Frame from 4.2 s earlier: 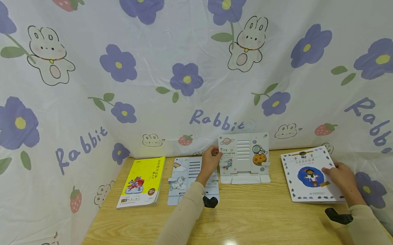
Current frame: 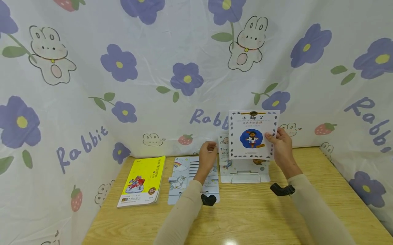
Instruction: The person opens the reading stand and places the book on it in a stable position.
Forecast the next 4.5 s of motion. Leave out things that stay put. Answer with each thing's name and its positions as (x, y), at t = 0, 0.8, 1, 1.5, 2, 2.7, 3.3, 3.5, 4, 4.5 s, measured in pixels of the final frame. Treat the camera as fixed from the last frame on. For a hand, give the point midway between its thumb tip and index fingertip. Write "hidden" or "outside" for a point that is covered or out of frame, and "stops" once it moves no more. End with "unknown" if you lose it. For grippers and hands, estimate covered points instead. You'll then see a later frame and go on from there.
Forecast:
white picture book with blue circle on cover: (252, 135) (247, 135) (246, 136) (246, 140) (246, 143) (245, 148) (244, 151) (244, 152) stops
left hand: (211, 144) (222, 141) (221, 143) (221, 145) (221, 146) (220, 149) (219, 150) (220, 151) stops
right hand: (260, 129) (254, 130) (253, 131) (255, 136) (255, 138) (254, 143) (254, 145) (254, 146) (253, 150) (254, 150)

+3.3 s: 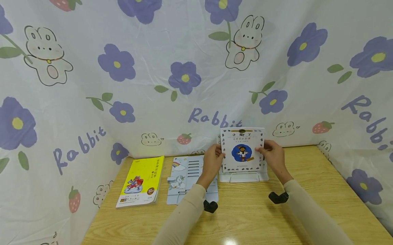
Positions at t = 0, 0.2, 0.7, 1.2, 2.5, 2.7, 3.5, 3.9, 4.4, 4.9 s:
right hand: (252, 145) (252, 146) (252, 149) (252, 149) (256, 147) (256, 147) (256, 146) (260, 152) (256, 167) (253, 175)

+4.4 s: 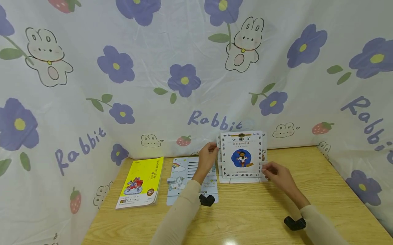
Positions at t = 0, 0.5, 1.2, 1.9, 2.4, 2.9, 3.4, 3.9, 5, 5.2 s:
left hand: (212, 145) (213, 147) (213, 147) (213, 147) (214, 147) (213, 146) (212, 147) (212, 152) (217, 153) (219, 152)
right hand: (256, 168) (253, 176) (252, 175) (251, 173) (251, 173) (252, 173) (254, 170) (261, 155) (264, 153) (266, 152)

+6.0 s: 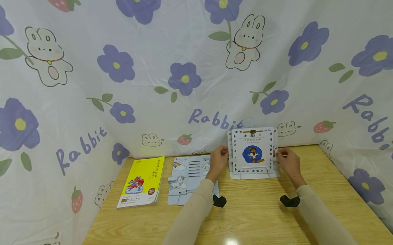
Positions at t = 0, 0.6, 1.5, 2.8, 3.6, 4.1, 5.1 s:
left hand: (223, 150) (222, 151) (208, 154) (180, 156) (171, 162) (175, 172) (174, 195)
right hand: (271, 151) (272, 150) (239, 155) (211, 164) stops

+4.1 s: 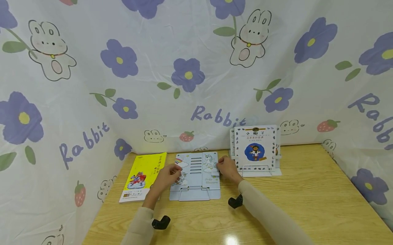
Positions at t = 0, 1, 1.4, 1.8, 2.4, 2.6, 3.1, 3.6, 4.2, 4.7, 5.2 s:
left hand: (176, 170) (176, 193) (177, 192) (176, 191) (176, 190) (176, 191) (175, 193) (175, 194) (174, 195) (170, 177) (170, 167)

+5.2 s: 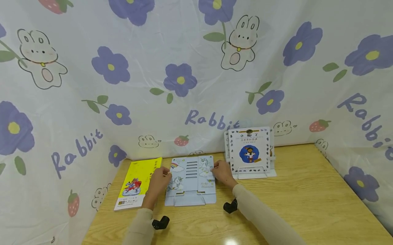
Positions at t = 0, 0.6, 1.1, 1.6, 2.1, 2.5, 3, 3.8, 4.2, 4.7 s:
light blue unicorn reading stand: (191, 178) (191, 178) (191, 177) (191, 174) (189, 170) (189, 170) (187, 172) (187, 174) (185, 174) (182, 173)
left hand: (166, 171) (166, 172) (167, 171) (165, 165) (163, 161) (163, 159) (163, 158) (168, 153) (172, 150) (171, 153)
right hand: (207, 167) (207, 166) (207, 164) (207, 163) (207, 164) (205, 169) (200, 175) (191, 184) (185, 187) (180, 187)

